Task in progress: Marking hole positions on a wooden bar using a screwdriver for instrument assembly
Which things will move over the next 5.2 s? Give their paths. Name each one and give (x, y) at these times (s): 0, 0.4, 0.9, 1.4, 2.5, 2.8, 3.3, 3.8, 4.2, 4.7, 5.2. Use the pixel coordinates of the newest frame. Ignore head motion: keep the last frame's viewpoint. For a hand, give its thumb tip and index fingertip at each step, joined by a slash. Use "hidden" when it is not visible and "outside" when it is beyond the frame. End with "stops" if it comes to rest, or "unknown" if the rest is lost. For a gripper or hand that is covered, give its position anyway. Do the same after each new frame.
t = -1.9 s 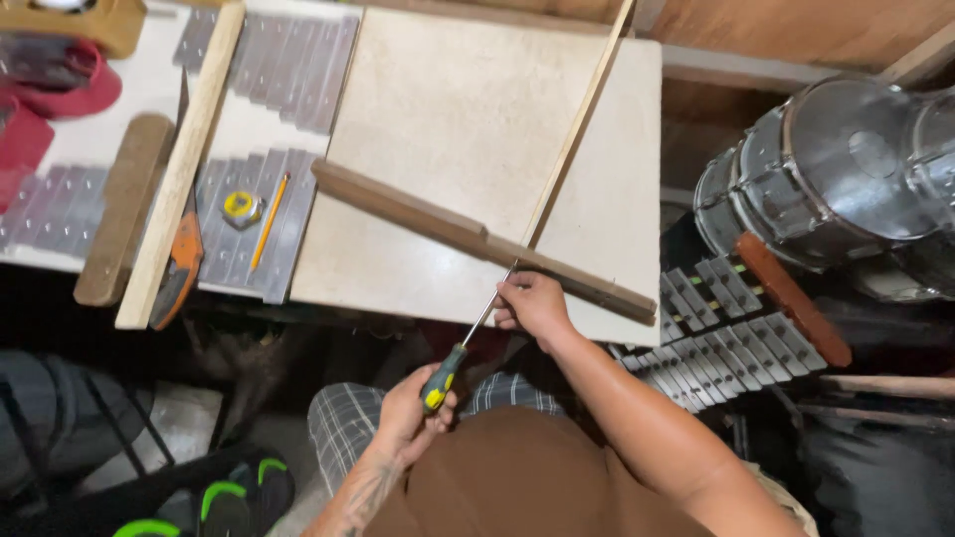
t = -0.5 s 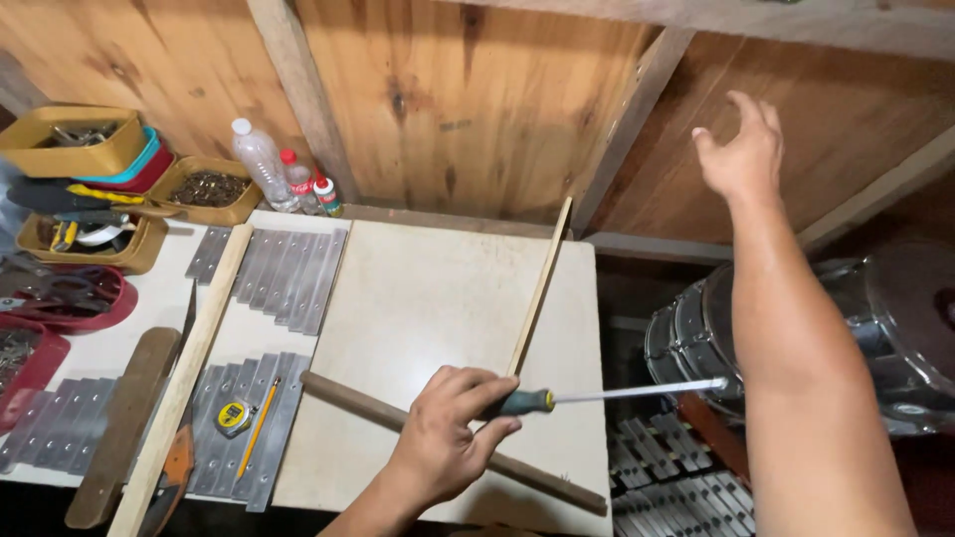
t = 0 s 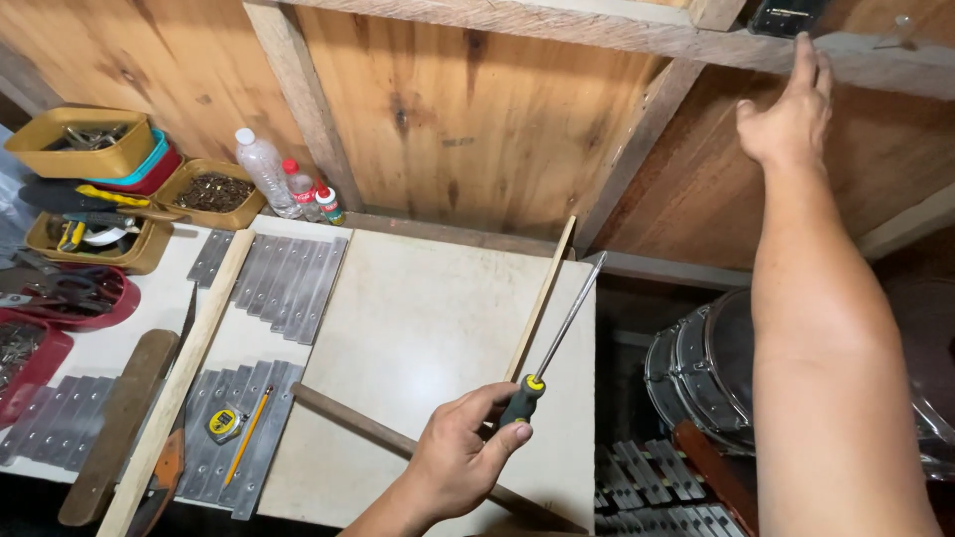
screwdriver with green and yellow handle: (540, 373) (527, 375) (513, 377) stops
left hand: (524, 426)/(526, 394) (512, 426)/(514, 393) (500, 427)/(499, 397) stops
right hand: (744, 101)/(807, 34) (746, 97)/(798, 39) (748, 95)/(804, 38) (771, 100)/(804, 56) (787, 60)/outside (782, 55)/outside (771, 62)/(804, 2) (775, 61)/outside (758, 67)/outside (766, 59)/outside (762, 60)/(800, 3)

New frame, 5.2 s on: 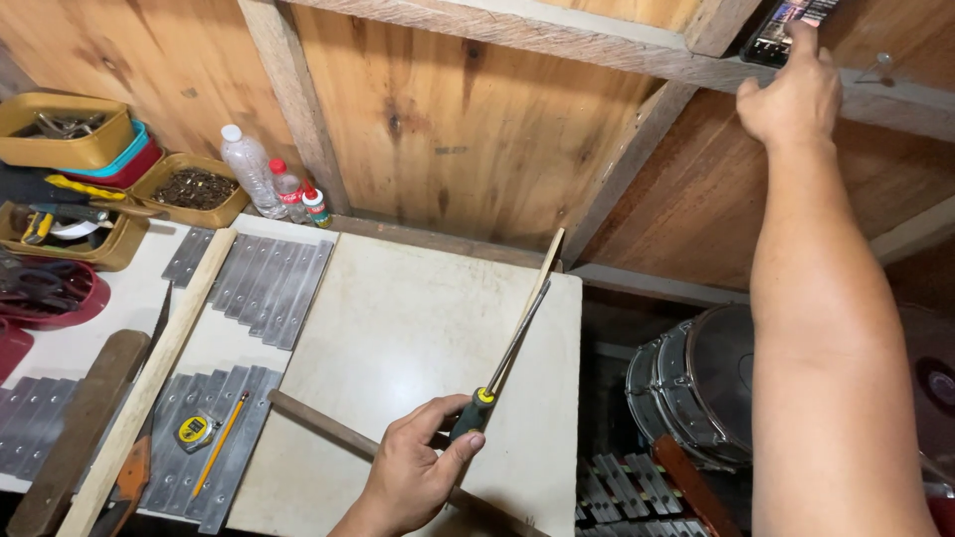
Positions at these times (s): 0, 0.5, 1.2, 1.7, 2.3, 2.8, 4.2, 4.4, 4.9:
screwdriver with green and yellow handle: (491, 383) (491, 384) (489, 383) (491, 385) (490, 386) (490, 385) (483, 385) (473, 397) (443, 470)
left hand: (477, 434)/(476, 404) (475, 434)/(476, 404) (476, 433)/(475, 403) (478, 435)/(477, 404) (475, 436)/(476, 406) (475, 436)/(476, 406) (471, 434)/(470, 403) (462, 443)/(459, 414) (435, 521)/(434, 492)
right hand: (752, 79)/(791, 26) (753, 79)/(801, 13) (750, 81)/(791, 27) (753, 81)/(793, 21) (745, 84)/(788, 31) (748, 80)/(792, 21) (769, 68)/(804, 24) (756, 119)/(776, 112) (598, 374)/(612, 376)

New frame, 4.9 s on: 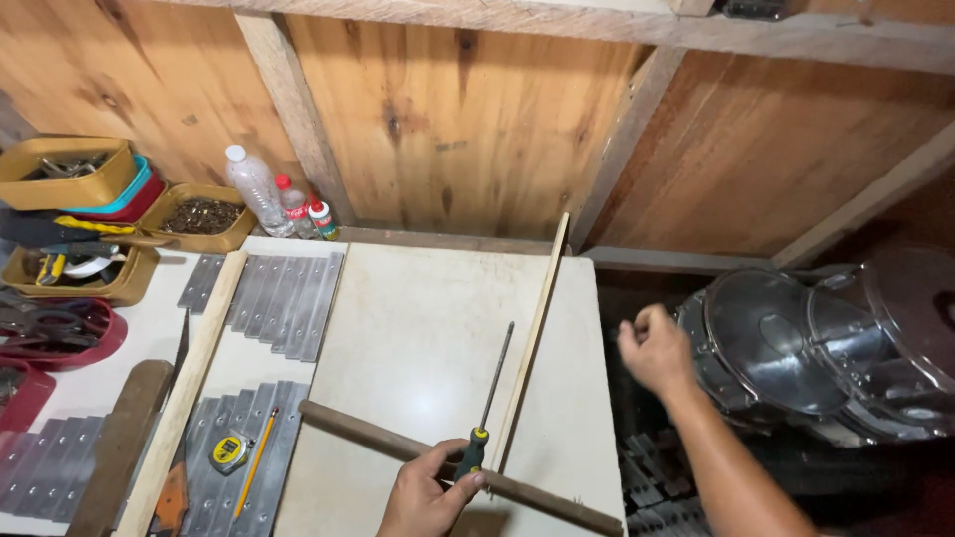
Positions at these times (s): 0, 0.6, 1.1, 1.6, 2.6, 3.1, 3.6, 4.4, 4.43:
screwdriver with green and yellow handle: (482, 427) (452, 511) (434, 511) (383, 503) (351, 464) (340, 470) (347, 457) (374, 398) (375, 397)
dark wooden bar with thin pale strip attached: (445, 467) (439, 482) (468, 429) (460, 434) (455, 487) (453, 494) (454, 484) (463, 440) (464, 440)
left hand: (480, 475)/(475, 449) outside outside outside/(412, 527) (379, 464)/(378, 470) (379, 466)/(375, 483) (384, 461)/(373, 476) (403, 415)/(385, 417) (403, 414)/(385, 415)
right hand: (626, 325)/(640, 326) (528, 485)/(535, 486) (516, 439)/(521, 431) (531, 460)/(534, 430) (550, 506)/(543, 482) (553, 505)/(543, 485) (546, 505)/(540, 479) (540, 477)/(538, 449) (540, 476)/(538, 448)

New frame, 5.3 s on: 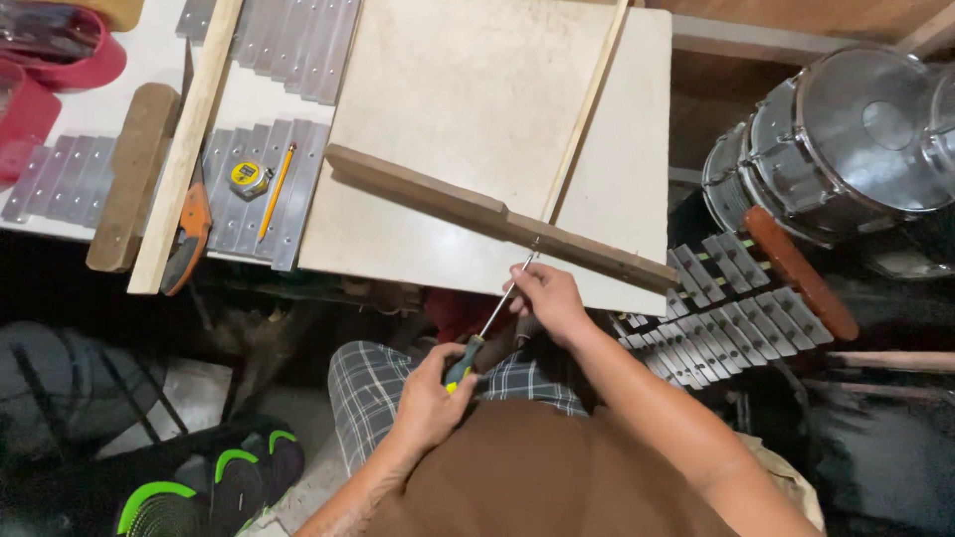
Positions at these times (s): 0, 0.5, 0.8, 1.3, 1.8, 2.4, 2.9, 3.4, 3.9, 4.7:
left hand: (471, 377)/(464, 351) (483, 386)/(483, 354) (485, 382)/(483, 351) (478, 374)/(466, 351) (463, 362)/(465, 349) (482, 387)/(465, 370) (466, 363)/(467, 349) (478, 380)/(458, 360) (497, 390)/(459, 350) (489, 375)/(469, 353)
right hand: (514, 270)/(507, 279) (516, 261)/(515, 264) (518, 259)/(521, 258) (520, 261)/(523, 260) (500, 301)/(491, 301) (499, 297)/(494, 304) (497, 303)/(492, 302) (496, 301)/(494, 304) (492, 304)/(494, 309) (491, 307)/(490, 312)

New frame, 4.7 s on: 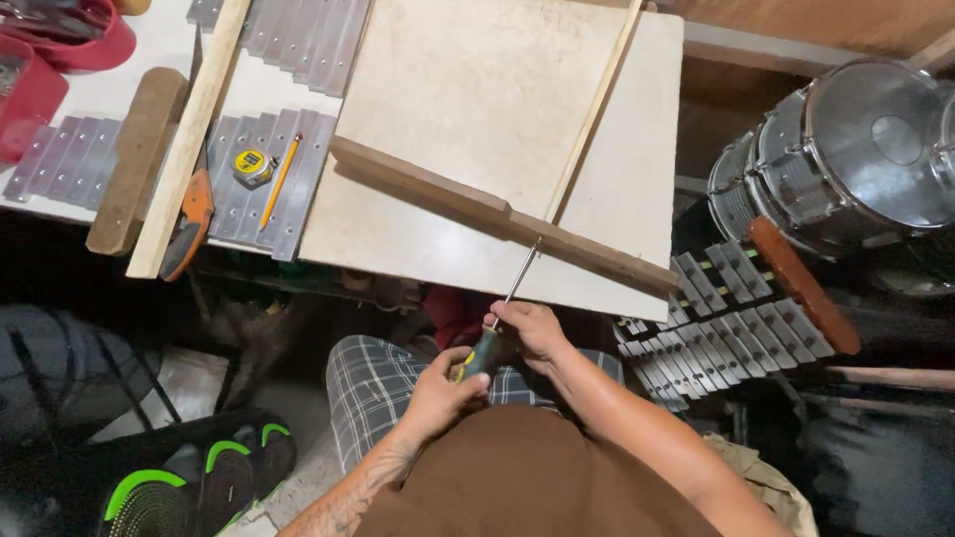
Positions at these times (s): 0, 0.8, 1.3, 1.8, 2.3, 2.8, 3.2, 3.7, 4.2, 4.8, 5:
left hand: (487, 376)/(469, 353) (471, 374)/(473, 351) (493, 392)/(473, 358) (487, 389)/(476, 360) (486, 388)/(476, 358) (480, 388)/(471, 354) (475, 379)/(464, 347) (477, 384)/(475, 365) (482, 385)/(476, 359) (465, 378)/(463, 354) (478, 381)/(466, 354)
right hand: (492, 307)/(492, 313) (500, 307)/(492, 306) (494, 309)/(496, 316) (500, 303)/(499, 316) (502, 300)/(499, 311) (506, 298)/(498, 297) (507, 301)/(497, 294) (504, 306)/(498, 300) (507, 302)/(500, 295) (509, 294)/(503, 288) (508, 292)/(505, 290)

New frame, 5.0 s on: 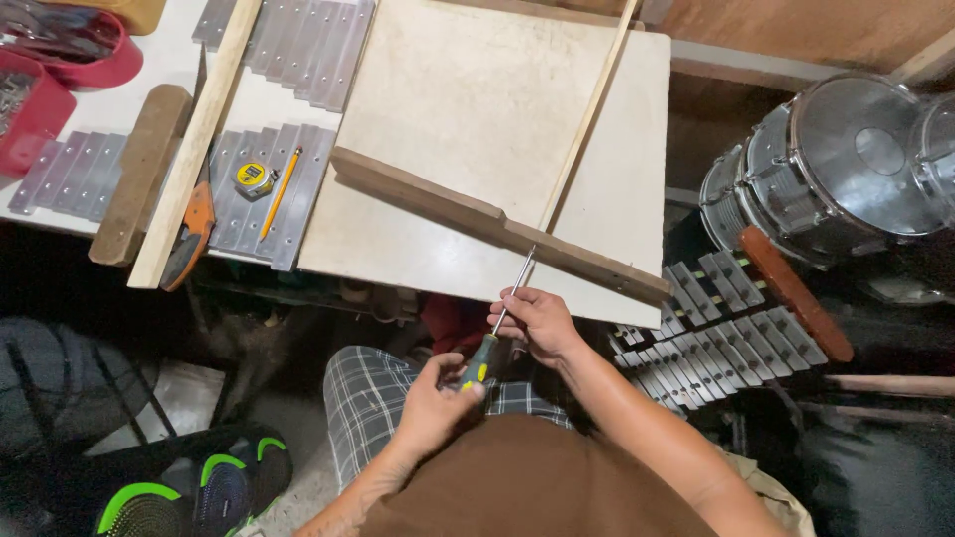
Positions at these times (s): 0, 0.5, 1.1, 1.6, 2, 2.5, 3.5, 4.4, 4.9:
left hand: (475, 387)/(463, 360) (471, 385)/(461, 359) (471, 380)/(464, 354) (469, 382)/(460, 359) (471, 375)/(470, 356) (470, 378)/(460, 354) (450, 366)/(459, 357) (451, 364)/(458, 353) (488, 398)/(461, 349)

